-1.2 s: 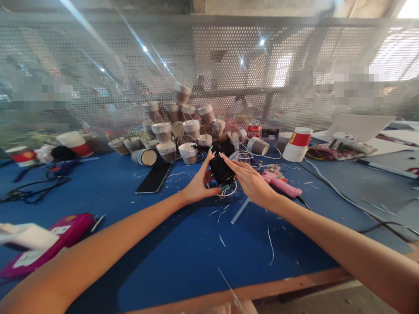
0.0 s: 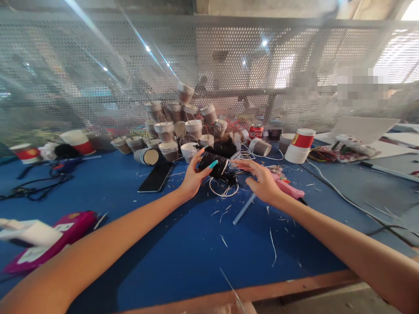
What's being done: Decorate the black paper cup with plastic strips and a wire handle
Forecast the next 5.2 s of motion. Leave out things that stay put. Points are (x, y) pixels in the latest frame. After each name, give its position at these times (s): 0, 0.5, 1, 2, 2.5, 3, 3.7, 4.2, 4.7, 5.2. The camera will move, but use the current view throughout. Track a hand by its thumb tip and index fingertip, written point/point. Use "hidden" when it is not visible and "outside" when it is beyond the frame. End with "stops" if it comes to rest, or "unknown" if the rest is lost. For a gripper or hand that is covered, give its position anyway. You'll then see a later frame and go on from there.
black paper cup: (214, 165) (207, 161) (208, 159) (213, 163) (212, 163) (210, 163) (210, 161) (207, 160) (211, 162) (213, 163)
pink hot glue gun: (285, 186) (279, 183) (270, 153) (257, 165) (257, 166) (256, 166) (253, 169) (264, 167) (277, 184) (277, 184)
left hand: (214, 167)/(206, 150) (210, 164)/(198, 155) (211, 165)/(202, 153) (212, 165)/(207, 156) (211, 165)/(206, 155) (209, 163)/(204, 155) (208, 162)/(203, 155) (203, 159)/(199, 154) (210, 163)/(205, 155) (212, 165)/(206, 155)
right hand: (249, 181)/(232, 165) (271, 190)/(275, 174) (262, 155)/(262, 160) (256, 163)/(253, 175) (254, 164)/(251, 173) (252, 166)/(250, 175) (248, 168)/(248, 177) (264, 173)/(273, 162) (234, 181)/(237, 167) (232, 180)/(236, 192)

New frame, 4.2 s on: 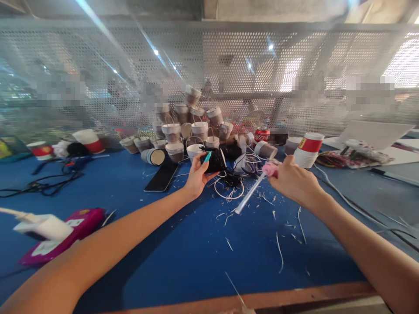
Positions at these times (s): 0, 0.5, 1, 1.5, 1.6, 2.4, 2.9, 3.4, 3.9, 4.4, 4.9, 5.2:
black paper cup: (213, 161) (218, 163) (220, 165) (224, 168) (225, 168) (207, 158) (205, 158) (211, 159) (213, 159) stops
pink hot glue gun: (272, 170) (281, 185) stops
black wire cord: (232, 181) (232, 181) (232, 181) (237, 183) (239, 186) (247, 193) (237, 176) (240, 177) (240, 176) stops
left hand: (210, 161)/(206, 155) (216, 165)/(211, 156) (218, 166)/(212, 157) (225, 170)/(218, 160) (225, 171)/(219, 160) (205, 158)/(197, 154) (204, 158)/(195, 156) (211, 163)/(202, 156) (213, 164)/(204, 156) (216, 165)/(206, 157) stops
right hand: (271, 176)/(280, 165) (240, 183)/(244, 170) (238, 182)/(242, 195) (241, 173)/(242, 184) (243, 171)/(242, 183) (236, 172)/(245, 184) (213, 155)/(229, 164) (216, 147)/(228, 158) (217, 142)/(226, 154) (219, 140)/(226, 151) stops

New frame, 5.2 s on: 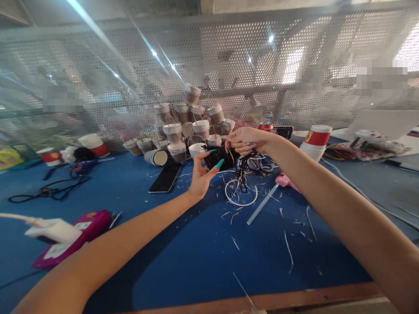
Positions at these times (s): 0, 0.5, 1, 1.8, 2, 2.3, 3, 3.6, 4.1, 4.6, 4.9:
black paper cup: (219, 158) (221, 158) (218, 158) (205, 154) (204, 153) (212, 155) (217, 158) stops
pink hot glue gun: (286, 181) (286, 181) (286, 181) (286, 181) (286, 181) (280, 173) (269, 156) (266, 159) stops
black wire cord: (242, 172) (243, 172) (245, 170) (229, 174) stops
left hand: (220, 166)/(210, 157) (221, 168)/(210, 157) (220, 167)/(209, 154) (210, 163)/(197, 149) (210, 164)/(197, 149) (213, 164)/(203, 151) (219, 169)/(210, 151) stops
right hand: (224, 138)/(228, 148) (225, 139)/(230, 146) (230, 138)/(234, 146) (252, 142)/(262, 139) unknown

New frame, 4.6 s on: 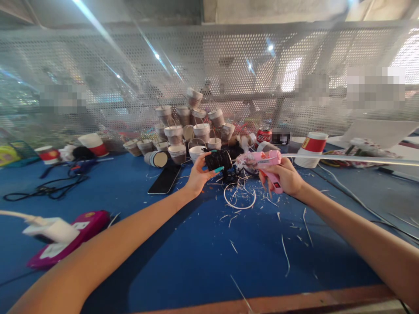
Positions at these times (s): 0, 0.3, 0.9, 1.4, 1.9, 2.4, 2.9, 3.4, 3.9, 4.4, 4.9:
pink hot glue gun: (264, 164) (264, 164) (264, 164) (277, 159) (289, 191) stops
black wire cord: (230, 177) (230, 177) (230, 177) (230, 177) (230, 177) (233, 181) (243, 166) (248, 168) stops
right hand: (262, 168)/(263, 177) (260, 168)/(265, 179) (261, 168)/(261, 174) (274, 166)/(284, 151) (248, 171)/(246, 160) (239, 178)/(241, 177) (236, 147)/(246, 153) (233, 147)/(237, 159) (235, 145)/(231, 153) (233, 144)/(230, 154) (232, 142)/(227, 154)

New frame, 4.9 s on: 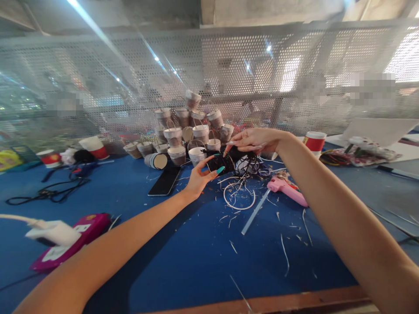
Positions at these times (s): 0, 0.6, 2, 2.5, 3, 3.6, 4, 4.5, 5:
right hand: (230, 144)/(226, 155) (229, 144)/(225, 157) (228, 145)/(228, 158) (238, 141)/(235, 154) (228, 142)/(239, 154) (229, 138)/(228, 149) (231, 139)/(228, 148) (234, 139)/(230, 147) (234, 137)/(229, 145)

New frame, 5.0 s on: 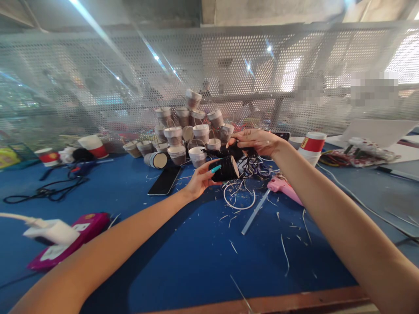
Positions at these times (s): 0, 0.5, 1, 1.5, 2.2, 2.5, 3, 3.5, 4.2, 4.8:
black paper cup: (225, 169) (225, 169) (225, 170) (225, 170) (227, 174) (224, 173) (222, 178) (222, 180) stops
black wire cord: (249, 166) (245, 167) (243, 170) (244, 170) (242, 170) (240, 159) (231, 153) (231, 159) (229, 166) (226, 159)
left hand: (216, 172)/(219, 160) (217, 174)/(220, 161) (217, 175)/(220, 161) (217, 175)/(220, 162) (220, 177)/(223, 164) (219, 172)/(221, 164) (217, 171)/(221, 170) (218, 177)/(224, 170) (218, 182)/(223, 171) (214, 184)/(221, 156)
right hand: (234, 137)/(230, 144) (231, 141)/(225, 146) (229, 146)/(221, 152) (229, 147)/(222, 152) (229, 149)/(232, 155) (233, 141)/(239, 143) (229, 135)/(232, 135) (224, 156)/(225, 147) (221, 165)/(220, 159) (224, 149)/(223, 150)

